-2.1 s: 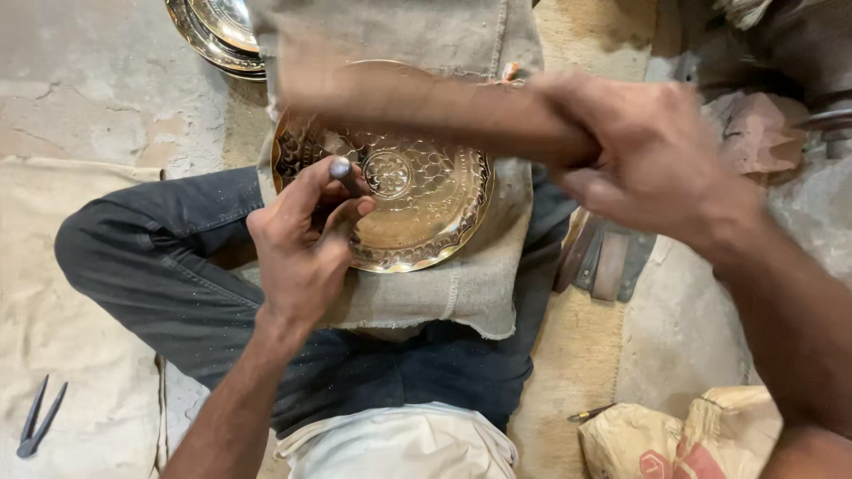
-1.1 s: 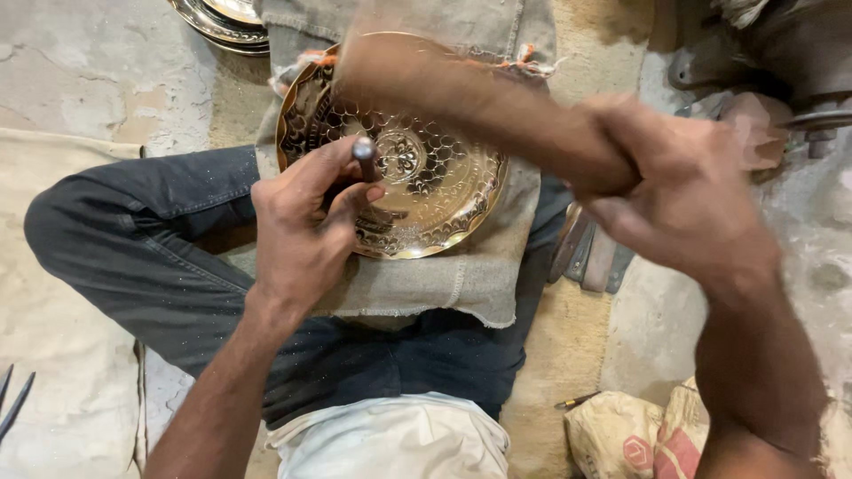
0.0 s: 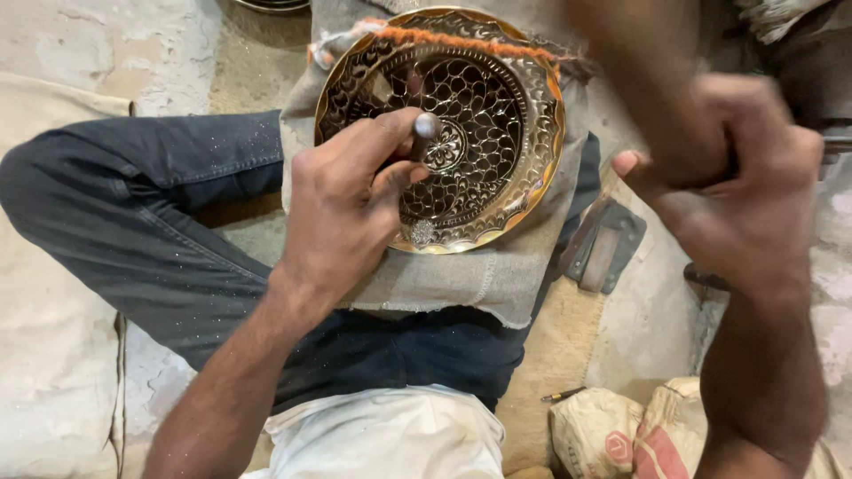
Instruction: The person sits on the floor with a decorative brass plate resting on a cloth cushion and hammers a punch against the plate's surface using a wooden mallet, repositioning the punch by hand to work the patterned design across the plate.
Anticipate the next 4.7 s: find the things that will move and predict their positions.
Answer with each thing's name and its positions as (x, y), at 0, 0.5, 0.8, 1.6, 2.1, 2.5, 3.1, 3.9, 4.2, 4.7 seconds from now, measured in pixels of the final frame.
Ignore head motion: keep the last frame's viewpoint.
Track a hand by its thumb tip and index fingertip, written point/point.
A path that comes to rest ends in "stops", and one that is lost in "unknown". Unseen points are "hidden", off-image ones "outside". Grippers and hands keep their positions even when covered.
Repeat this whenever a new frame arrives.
wooden mallet stick: (652, 87) (588, 134) (588, 142) (635, 152) (529, 161) (513, 159) (521, 167) (663, 211) (572, 216) (685, 247)
metal punch: (422, 138) (424, 137) (443, 150) (439, 162) (435, 173) (430, 178) (426, 180) (460, 214) (455, 222) (453, 224)
left hand: (416, 164)/(427, 123) (422, 154)/(440, 126) (418, 169)/(444, 127) (400, 183)/(436, 141) (408, 190)/(436, 160) (388, 184)/(438, 155) (406, 179)/(445, 154) (409, 207)/(466, 194) (406, 213)/(466, 198) (409, 217)/(465, 205)
right hand: (625, 157)/(667, 105) (602, 210)/(639, 147) (574, 221)/(633, 169) (561, 224)/(599, 183) (563, 237)/(600, 192) (546, 236)/(580, 193) (554, 245)/(583, 194) (544, 266)/(600, 227) (541, 275)/(588, 242) (551, 288)/(597, 270)

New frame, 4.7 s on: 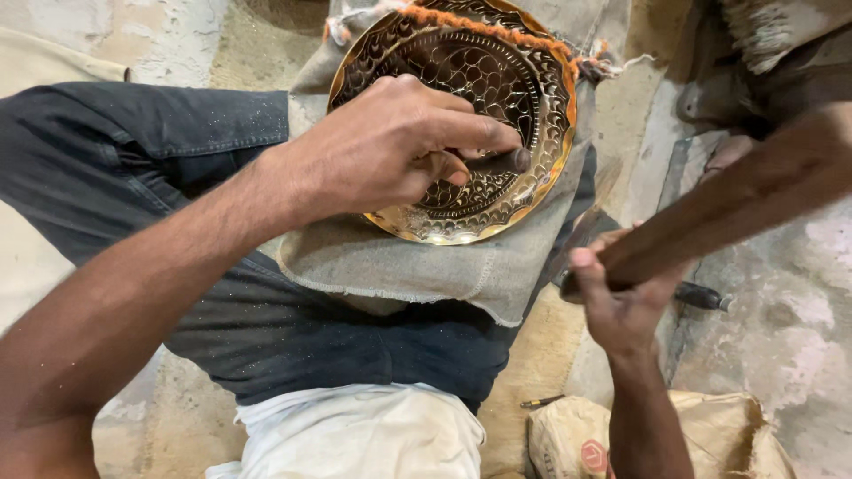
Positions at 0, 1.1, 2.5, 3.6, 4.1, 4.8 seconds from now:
wooden mallet stick: (712, 206) (688, 209) (519, 290) (544, 294) (550, 293) (547, 280)
metal punch: (499, 161) (506, 149) (497, 198) (506, 193) (509, 188) (512, 178)
left hand: (453, 154)/(514, 140) (456, 137)/(518, 124) (464, 192)/(528, 183) (481, 179)/(536, 187) (478, 169)/(537, 173) (473, 177)/(527, 164)
right hand: (574, 250)/(622, 231) (580, 254)/(613, 229) (487, 361)/(500, 338) (500, 347)/(510, 326) (502, 352)/(507, 334) (491, 337)/(505, 322)

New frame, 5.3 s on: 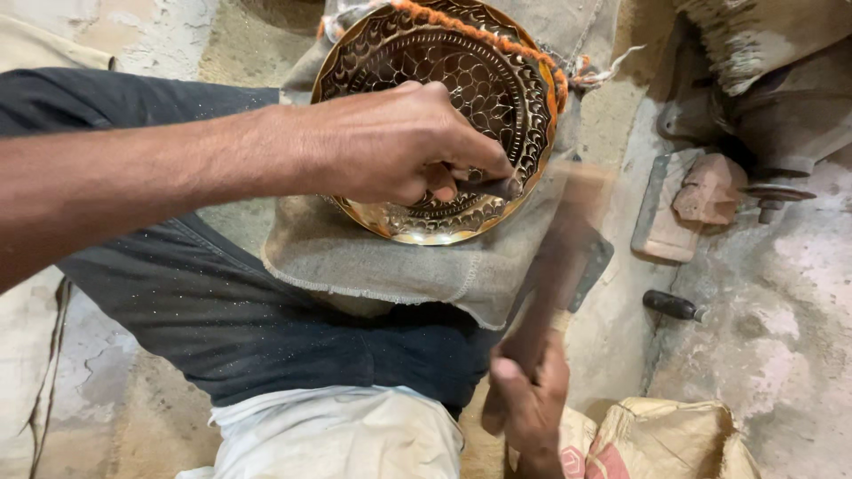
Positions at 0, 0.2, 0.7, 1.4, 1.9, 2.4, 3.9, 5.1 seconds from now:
wooden mallet stick: (543, 293) (565, 295) (522, 293) (516, 293) (613, 166) (543, 157) (550, 174) (565, 285)
metal punch: (489, 188) (491, 188) (487, 186) (481, 191) (442, 154) (448, 153) (447, 159) (470, 219)
left hand: (450, 180)/(513, 173) (451, 187)/(514, 172) (452, 187)/(513, 166) (444, 184)/(507, 171) (423, 175)/(451, 134) (429, 173)/(460, 124) (431, 169)/(462, 128) (433, 209)/(483, 206)
right hand: (488, 356)/(503, 332) (502, 355)/(512, 333) (505, 365)/(511, 344) (497, 361)/(505, 343) (564, 260)/(613, 216) (611, 231)/(616, 187) (595, 238)/(609, 203) (534, 308)/(567, 298)

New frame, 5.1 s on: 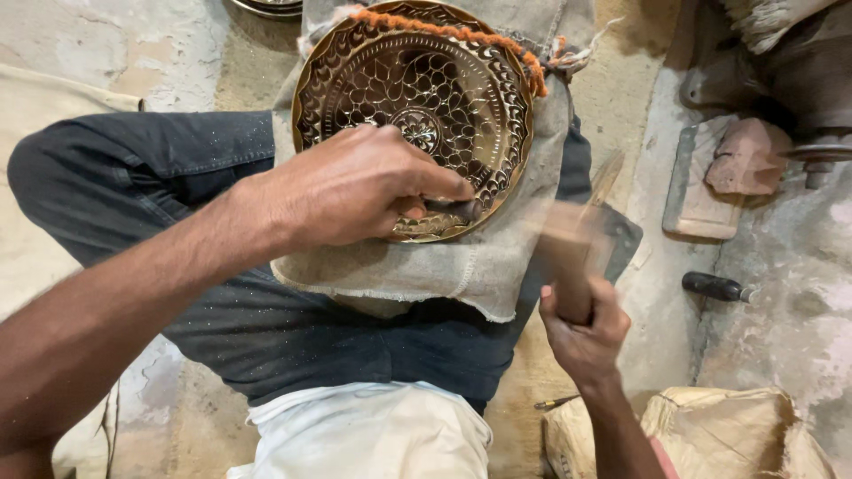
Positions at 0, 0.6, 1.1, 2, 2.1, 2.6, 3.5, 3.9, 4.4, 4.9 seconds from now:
wooden mallet stick: (571, 266) (680, 150) (526, 168) (525, 158) (538, 156) (545, 143) (505, 146) (502, 148) (535, 122) (591, 121)
metal punch: (453, 209) (439, 159) stops
left hand: (416, 203)/(464, 194) (422, 183)/(446, 137) (426, 182)/(449, 128) (424, 184)/(449, 135) (425, 188)/(449, 139) (429, 190)/(448, 141) (429, 184)/(448, 143) (415, 185)/(449, 133) (419, 182)/(449, 135) (433, 195)/(445, 157)
right hand: (542, 292)/(574, 279) (577, 228)/(609, 184) (574, 236)/(578, 185) (549, 236)/(572, 190) (543, 245)/(566, 197) (566, 221)/(588, 172) (583, 211)/(590, 161) (575, 223)/(574, 175) (580, 207)/(584, 157) (570, 221)/(599, 178)

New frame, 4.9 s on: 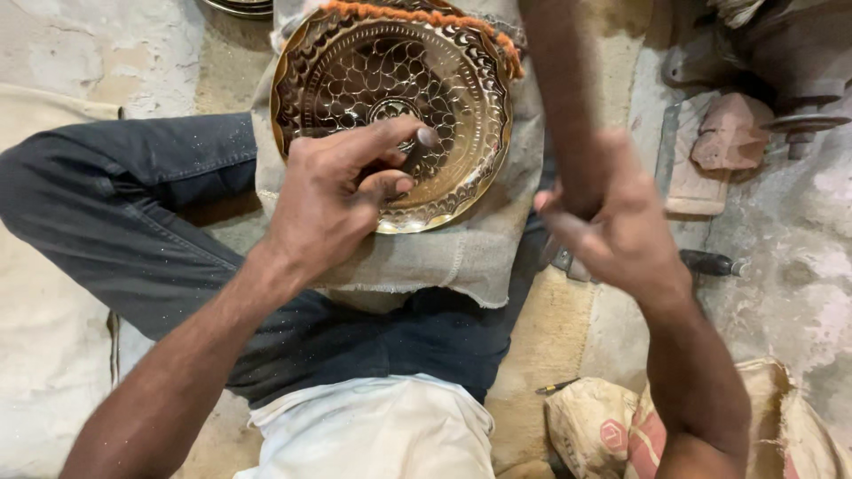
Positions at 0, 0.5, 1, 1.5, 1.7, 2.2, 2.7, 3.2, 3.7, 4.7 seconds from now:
wooden mallet stick: (566, 100) (505, 169) (503, 121) (550, 138) (528, 99) (476, 84) (496, 85) (459, 118) (468, 95) (448, 94)
metal punch: (418, 149) (421, 157) (428, 148) (417, 148) (412, 145) (415, 142) (414, 143) (412, 155) (415, 153) (387, 141)
left hand: (411, 181)/(420, 142) (413, 170)/(431, 135) (417, 163)/(431, 145) (409, 174)/(430, 137) (402, 171)/(420, 130) (407, 167)/(422, 122) (411, 174)/(419, 142) (395, 172)/(418, 143) (388, 184)/(407, 142) (391, 158)/(400, 147)
right hand: (550, 201)/(576, 156) (545, 250)/(550, 193) (569, 194)/(579, 141) (555, 218)/(585, 164) (559, 176)/(588, 121) (565, 157)/(569, 81) (567, 184)/(560, 103) (578, 180)/(550, 128) (557, 195)/(548, 127) (582, 135)/(559, 90)

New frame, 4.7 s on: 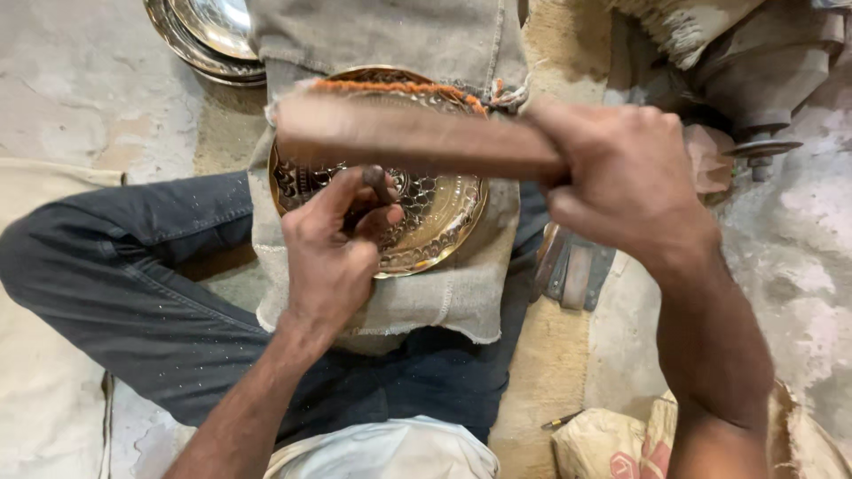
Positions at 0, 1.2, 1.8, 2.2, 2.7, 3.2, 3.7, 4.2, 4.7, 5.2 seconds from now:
wooden mallet stick: (433, 140) (427, 140) (441, 85) (458, 106) (581, 223) (572, 302) (543, 257) (558, 271) (528, 267) (561, 278)
metal punch: (378, 185) (378, 182) (379, 181) (381, 181) (437, 197) (446, 232) (434, 224) stops
left hand: (382, 200)/(391, 189) (374, 205)/(389, 171) (372, 208)/(380, 173) (383, 210)/(375, 176) (403, 204)/(446, 189) (423, 231)/(445, 233) (402, 225)/(449, 212) (400, 219)/(460, 208) (400, 224)/(439, 219) (396, 215)/(454, 218)
right hand: (558, 170)/(532, 132) (555, 173)/(540, 157) (527, 171)/(511, 134) (556, 179)/(550, 146) (534, 275)/(572, 252) (515, 302)/(534, 299) (513, 287)/(552, 273) (514, 289)/(554, 281) (507, 298)/(533, 279) (511, 297)/(540, 286)

